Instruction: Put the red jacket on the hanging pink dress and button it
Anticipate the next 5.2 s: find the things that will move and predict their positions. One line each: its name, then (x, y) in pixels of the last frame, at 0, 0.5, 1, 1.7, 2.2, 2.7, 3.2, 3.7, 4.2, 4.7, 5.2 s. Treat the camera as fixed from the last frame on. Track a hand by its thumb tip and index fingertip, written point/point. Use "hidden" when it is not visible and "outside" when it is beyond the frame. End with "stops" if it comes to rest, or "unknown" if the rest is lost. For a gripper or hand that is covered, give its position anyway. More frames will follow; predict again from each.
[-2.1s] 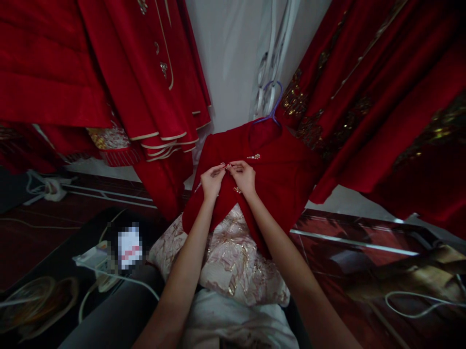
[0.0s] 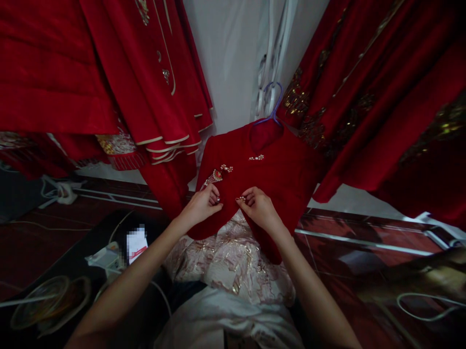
left hand: (223, 206)/(219, 198) (218, 195)/(217, 192) (221, 204)/(221, 200) (218, 200)/(219, 196) (220, 199)/(218, 196) (219, 199)/(219, 196) (218, 198)/(219, 195) (216, 198)/(217, 193) (221, 201)/(218, 197) (223, 200)/(217, 194) (221, 181)/(220, 178)
right hand: (239, 200)/(244, 196) (239, 205)/(243, 198) (236, 203)/(241, 195) (222, 195)/(229, 188) (223, 196)/(224, 188) (224, 194)/(223, 189) (223, 194)/(221, 192) (224, 195)/(225, 191) (286, 182)/(284, 176) (290, 181)/(288, 175) (302, 179)/(300, 175)

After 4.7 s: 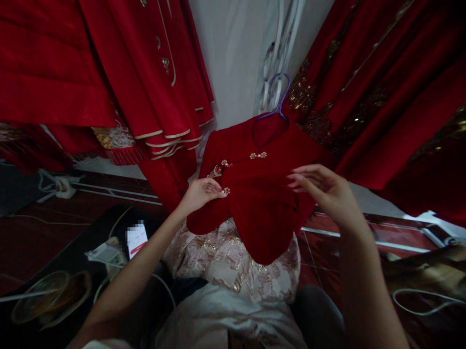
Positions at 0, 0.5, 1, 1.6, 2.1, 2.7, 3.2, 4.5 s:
red jacket with gold clasps: (256, 180) (258, 182) (260, 183) (264, 185) (265, 184) (286, 194) (328, 180) (256, 152)
pink brocade dress: (227, 255) (227, 255) (227, 255) (227, 255) (227, 255) (227, 255) (227, 255) (243, 229)
left hand: (226, 197)/(220, 191) (224, 178)/(223, 174) (233, 167)/(232, 168) (264, 159)/(262, 156) (264, 156)/(265, 156) (242, 142)/(239, 145) unknown
right hand: (298, 178)/(295, 173) (311, 176)/(308, 172) (320, 178)/(316, 174) (318, 181)/(314, 177) (296, 150)/(293, 142) (284, 139)/(306, 136) (315, 135)/(321, 145) (336, 174)/(338, 180)

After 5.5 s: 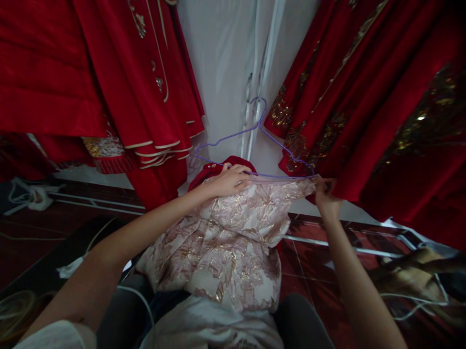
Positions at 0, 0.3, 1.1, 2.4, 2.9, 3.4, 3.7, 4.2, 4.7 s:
red jacket with gold clasps: (237, 162) (237, 162) (237, 162) (237, 162) (235, 163) (224, 169) (216, 174) stops
left hand: (250, 184)/(250, 186) (249, 184)/(248, 187) (198, 153)/(198, 155) unknown
right hand: (321, 180)/(320, 183) (324, 176)/(321, 178) (299, 149)/(302, 160) (292, 152)/(297, 164) (292, 152)/(296, 164) (294, 152)/(297, 162) (291, 153)/(295, 167) unknown

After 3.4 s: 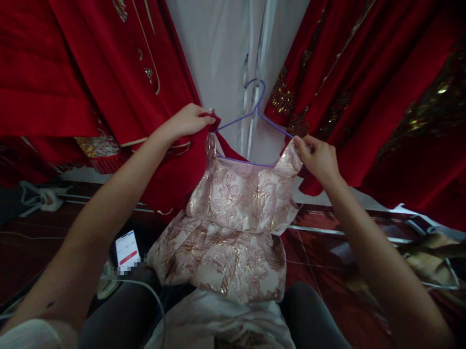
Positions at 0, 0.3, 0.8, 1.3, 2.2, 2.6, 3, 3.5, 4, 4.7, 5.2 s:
red jacket with gold clasps: (221, 163) (212, 168) (210, 172) (213, 171) (253, 150) (249, 149) (246, 152) (243, 144) stops
pink brocade dress: (234, 228) (232, 231) (230, 235) (228, 239) stops

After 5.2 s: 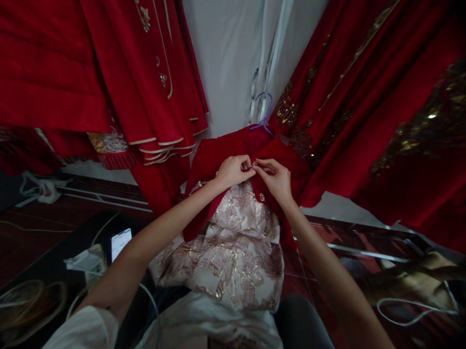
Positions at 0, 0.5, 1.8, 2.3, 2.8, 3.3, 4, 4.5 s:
red jacket with gold clasps: (249, 150) (251, 152) (248, 177) (250, 184) (253, 182) (257, 184) (255, 181) (254, 181)
left hand: (253, 171)/(250, 169) (253, 178)/(252, 172) (228, 213)/(223, 217) (233, 223)/(227, 222) unknown
right hand: (256, 167)/(257, 161) (256, 173)/(256, 161) (309, 165)/(307, 169) (226, 202)/(232, 196) (225, 189)/(231, 181) (224, 182)/(226, 177) (224, 179)/(221, 175) (225, 175)/(221, 172)

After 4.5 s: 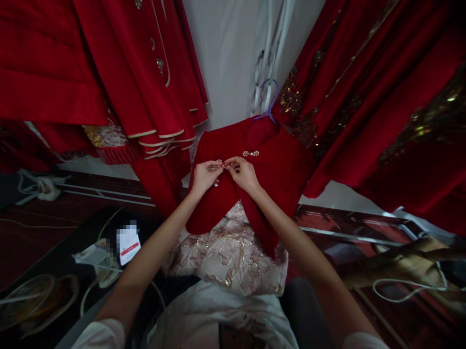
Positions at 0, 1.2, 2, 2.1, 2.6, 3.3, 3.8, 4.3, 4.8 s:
red jacket with gold clasps: (258, 173) (254, 178) (251, 175) (251, 176) (250, 176) (252, 176) (247, 178) stops
left hand: (224, 169)/(223, 165) (218, 191)/(219, 187) (217, 192)/(218, 187) (217, 192)/(218, 188) (219, 193)/(218, 188) (214, 191)/(214, 182) (219, 192)/(218, 190) (223, 193)/(218, 191) (222, 163)/(225, 162)
right hand: (230, 167)/(225, 164) (230, 199)/(235, 196) (220, 189)/(224, 185) (222, 189)/(224, 185) (222, 189)/(221, 187) (223, 192)/(229, 185) (248, 191)/(249, 189) (239, 209)/(234, 202) (241, 212)/(234, 204)

